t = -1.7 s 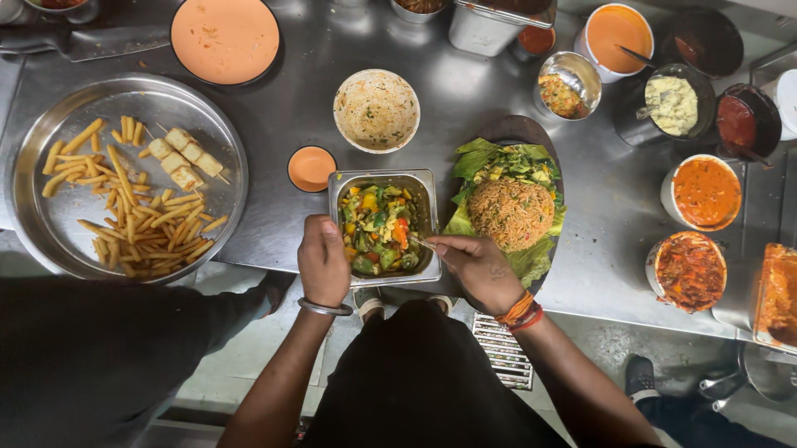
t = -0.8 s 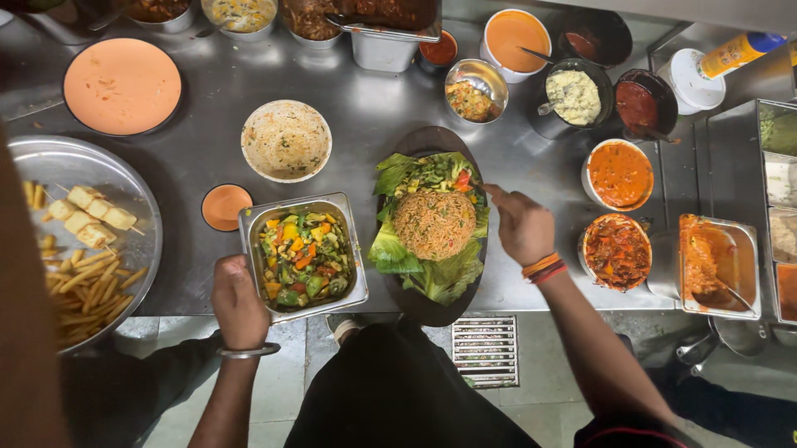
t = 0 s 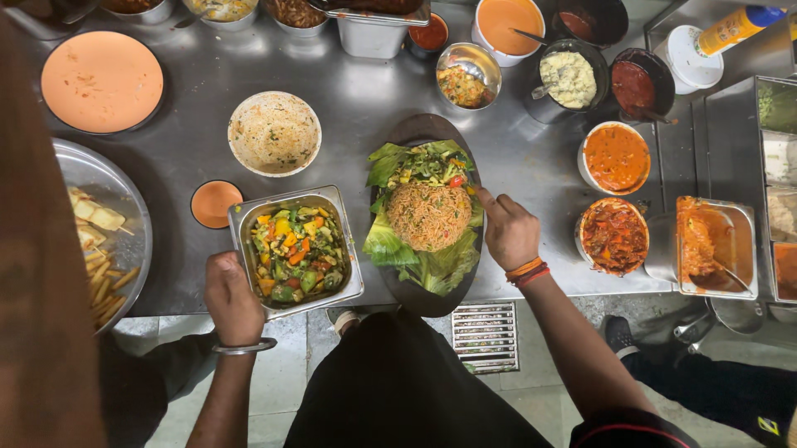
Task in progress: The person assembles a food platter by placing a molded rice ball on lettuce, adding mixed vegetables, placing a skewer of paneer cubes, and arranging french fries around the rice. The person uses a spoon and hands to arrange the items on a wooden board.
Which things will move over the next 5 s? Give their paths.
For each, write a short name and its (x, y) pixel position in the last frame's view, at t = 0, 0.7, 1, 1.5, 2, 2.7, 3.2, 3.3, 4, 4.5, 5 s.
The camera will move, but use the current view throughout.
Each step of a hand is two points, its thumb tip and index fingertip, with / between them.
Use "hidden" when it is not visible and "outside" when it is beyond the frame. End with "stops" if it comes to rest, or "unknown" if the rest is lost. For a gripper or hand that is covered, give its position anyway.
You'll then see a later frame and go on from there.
steel pan of mixed vegetables: (296, 253) (297, 253) (296, 254) (296, 258) (320, 263) (338, 266) (293, 265) (292, 266) (299, 260) stops
metal spoon: (470, 183) (473, 175) (475, 185) (471, 171) (456, 195) (376, 235) (325, 260) (326, 262) (454, 173) (458, 167) (461, 170)
left hand: (227, 259)/(242, 267) (226, 260)/(242, 268) (225, 260)/(242, 267) (227, 263)/(242, 270) (228, 267)/(242, 263) (249, 281)/(243, 284) (228, 274)/(245, 272) (228, 274)/(244, 271) stops
right hand: (491, 210)/(477, 188) (496, 204)/(483, 183) (498, 210)/(483, 188) (498, 203)/(487, 183) (480, 212)/(463, 196) (332, 272)/(329, 266) (347, 269)/(341, 263) (348, 269)/(341, 263) (478, 184)/(468, 176) (489, 184)/(470, 169) (489, 189)/(470, 171)

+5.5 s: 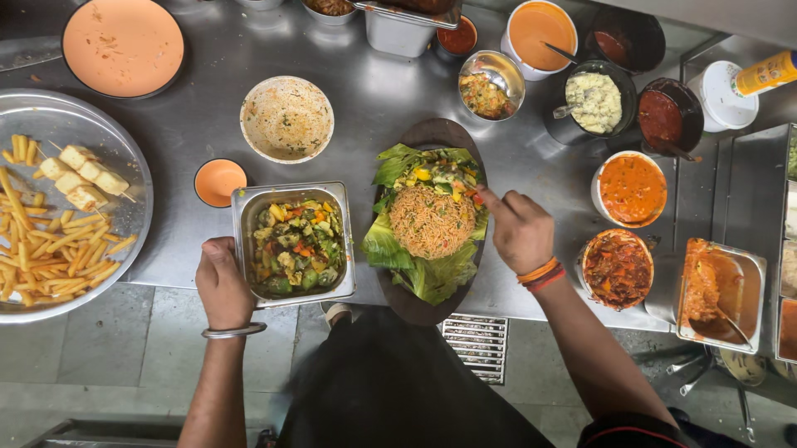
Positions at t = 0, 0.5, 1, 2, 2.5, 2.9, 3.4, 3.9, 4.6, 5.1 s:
metal spoon: (471, 185) (457, 182) (486, 171) (462, 193) (479, 192) (505, 185) (491, 245) (325, 238) (329, 253) (495, 197)
left hand: (210, 244)/(240, 253) (212, 244)/(243, 253) (216, 245)/(243, 253) (220, 244)/(244, 254) (220, 244)/(245, 251) (219, 244)/(244, 253) (221, 250)/(245, 257) (239, 248)/(237, 249) (210, 251)/(225, 254) (205, 252)/(217, 251)
right hand: (499, 208)/(480, 183) (489, 210)/(472, 187) (509, 199)/(499, 175) (493, 228)/(475, 198) (499, 225)/(490, 196) (517, 227)/(517, 201) (500, 245)/(503, 220) (372, 277)/(356, 252) (347, 267)/(336, 261) (509, 225)/(504, 210)

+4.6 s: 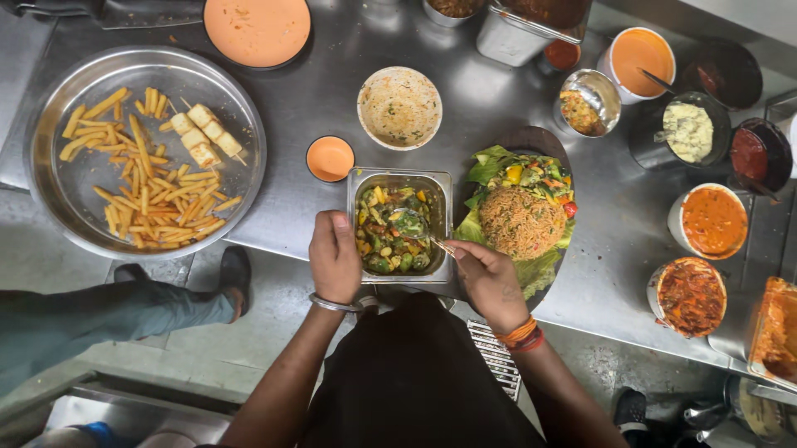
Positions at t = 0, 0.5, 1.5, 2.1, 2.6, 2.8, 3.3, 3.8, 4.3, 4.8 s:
steel pan of mixed vegetables: (398, 227) (405, 228) (400, 229) (457, 286) outside outside outside stops
metal spoon: (430, 239) (592, 211) (408, 247) (408, 247) (408, 247) (408, 247) hidden hidden hidden hidden
pair of paneer skewers: (205, 134) (205, 134) (205, 134) (205, 134) (205, 134) (205, 134) (205, 134) (205, 134) (205, 134) (215, 149)
left hand: (341, 217)/(345, 223) (335, 217)/(337, 219) (358, 212)/(347, 228) (400, 267)/(386, 281) (707, 381)/(686, 362) (655, 354)/(641, 346) (503, 340)/(485, 337) (224, 273)/(213, 277) (139, 125)/(162, 97) (168, 136)/(187, 135)
right hand: (458, 252)/(445, 245) (619, 237)/(614, 222) (448, 265)/(462, 247) (512, 326)/(511, 332) outside outside (782, 265)/outside (648, 237)/(654, 215) (194, 187)/(209, 174) (214, 185)/(221, 182)

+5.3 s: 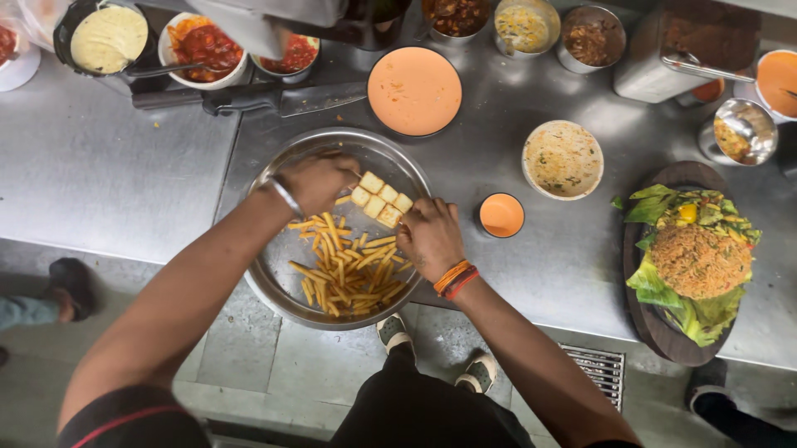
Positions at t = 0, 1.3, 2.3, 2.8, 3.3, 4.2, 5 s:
pair of paneer skewers: (381, 199) (720, 236) (732, 256) stops
pile of french fries: (346, 265) (346, 265) (317, 245) (290, 261) (300, 247) (323, 258) (316, 254)
left hand: (334, 194)/(355, 189) (667, 243)/(679, 237) (350, 269)/(339, 249) (269, 254)/(261, 213) (304, 259)/(297, 227) (300, 206)/(285, 190) (284, 230)/(286, 229)
right hand: (402, 231)/(404, 230) (763, 259)/(763, 251) (624, 287)/(628, 274) (308, 319)/(288, 275) (323, 279)/(301, 253) (333, 233)/(322, 220) (325, 220)/(323, 215)

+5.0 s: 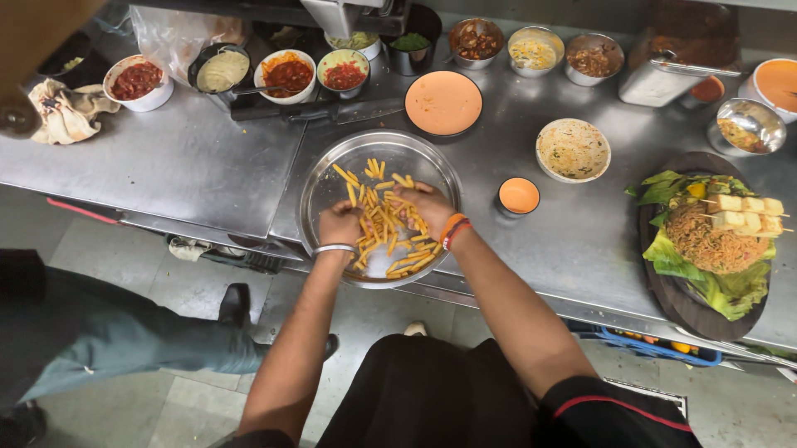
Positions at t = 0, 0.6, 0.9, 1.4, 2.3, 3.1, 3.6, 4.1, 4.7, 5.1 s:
handful of french fries: hidden (409, 199) (519, 208) (705, 290) (694, 283) (710, 281) (704, 286) (700, 285) (709, 287) (712, 286)
left hand: (362, 206)/(363, 205) (391, 185)/(409, 191) (492, 201)/(506, 215) (669, 278)/(658, 272) (676, 277)/(681, 271) (690, 278)/(695, 276) (690, 283)/(695, 269) (676, 290)/(692, 285) (681, 309)/(680, 304) (686, 308)/(690, 303)
right hand: (397, 190)/(395, 190) (397, 196)/(399, 192) (519, 203)/(514, 196) (724, 300)/(722, 271) (714, 295)/(722, 261) (738, 280)/(732, 270) (734, 289)/(731, 264) (734, 282)/(736, 268) (777, 318)/(778, 310) (770, 321)/(770, 315)

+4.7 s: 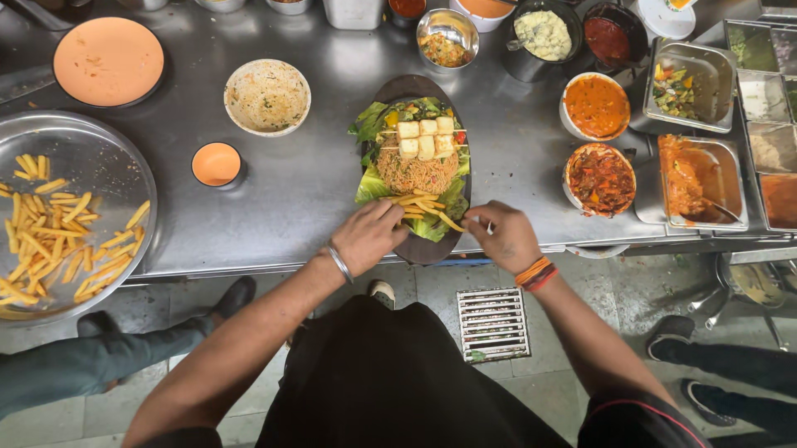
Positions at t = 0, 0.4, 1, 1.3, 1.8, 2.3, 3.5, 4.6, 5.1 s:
handful of french fries: (422, 208) (421, 208) (424, 205) (409, 209) (417, 201) (417, 205) (391, 191) stops
single french fry: (450, 221) (448, 221) (471, 229) (471, 229) (471, 229) (499, 221) hidden hidden hidden
left hand: (394, 240)/(395, 234) (397, 238)/(401, 231) (401, 223)/(405, 214) (403, 215)/(394, 204) (403, 212)/(396, 191) (402, 215)/(397, 196) (188, 267)/(174, 261) (50, 262)/(5, 235) (49, 259)/(9, 239)
right hand: (467, 223)/(470, 215) (457, 230)/(457, 224) (467, 200)/(458, 182) (415, 209)/(397, 186) (494, 210)/(491, 193) (503, 224)/(501, 219) (412, 198)/(403, 190) (77, 244)/(58, 212) (85, 213)/(82, 201)

